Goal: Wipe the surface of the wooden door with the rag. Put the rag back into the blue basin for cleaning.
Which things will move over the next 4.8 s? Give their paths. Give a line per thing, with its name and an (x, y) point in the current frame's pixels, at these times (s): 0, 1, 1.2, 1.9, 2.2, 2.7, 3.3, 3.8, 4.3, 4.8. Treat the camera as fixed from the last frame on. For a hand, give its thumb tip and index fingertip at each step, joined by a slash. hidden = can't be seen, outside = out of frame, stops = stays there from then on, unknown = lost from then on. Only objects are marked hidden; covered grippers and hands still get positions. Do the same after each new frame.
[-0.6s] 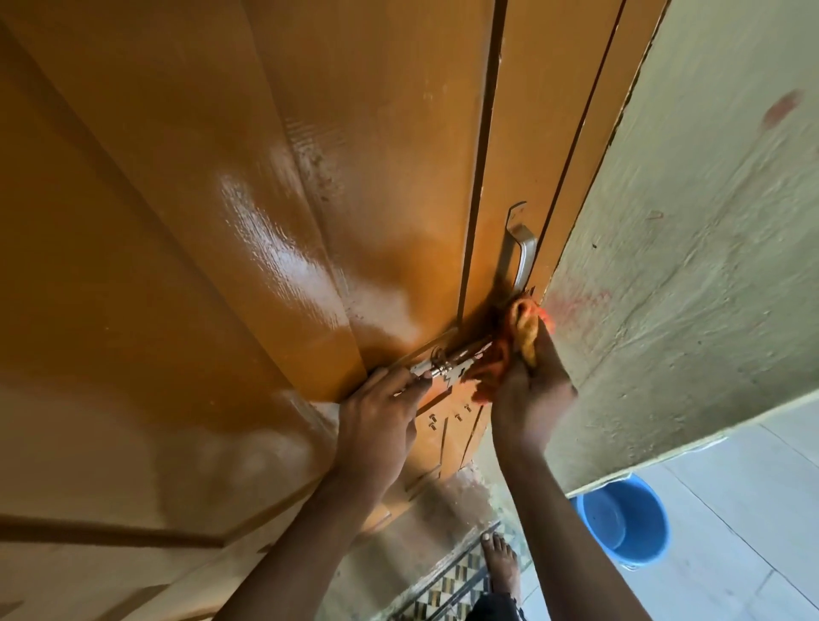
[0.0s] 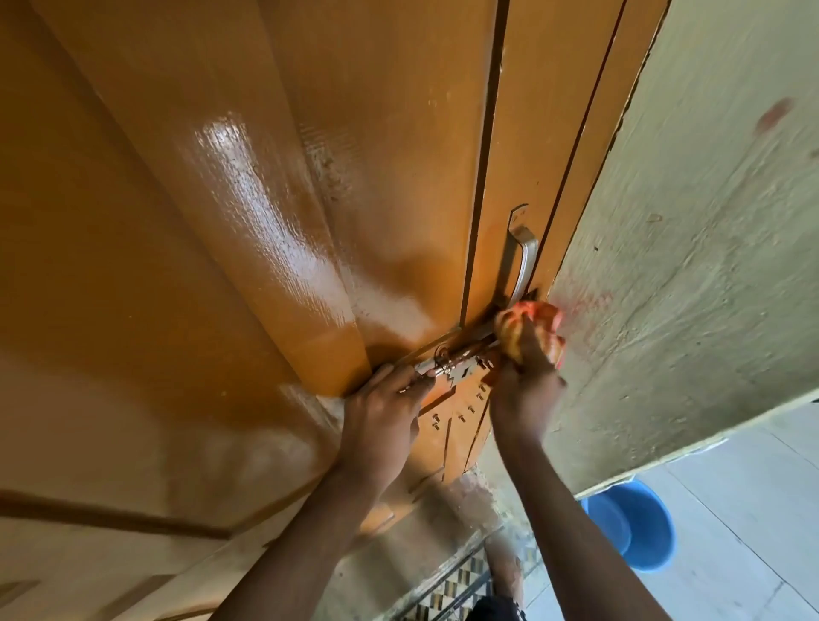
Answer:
orange rag: (531, 329) (498, 340) (465, 372) (452, 392) (451, 397) (456, 416) (528, 486) outside (810, 568) (817, 506)
left hand: (412, 410)/(430, 381) (410, 407)/(431, 384) (423, 382)/(433, 378) (423, 383)/(428, 376) (416, 385)/(427, 374) (419, 389)/(429, 376) (472, 469)/(519, 472) (679, 559)/(708, 564) (771, 502)/(755, 512) (818, 507)/(736, 471)
right hand: (516, 357)/(519, 323) (490, 379)/(498, 337) (456, 401)/(452, 369) (461, 401)/(443, 393) (465, 398)/(450, 391) (464, 422)/(453, 416) (537, 529)/(524, 462) (788, 550)/(786, 553) outside outside

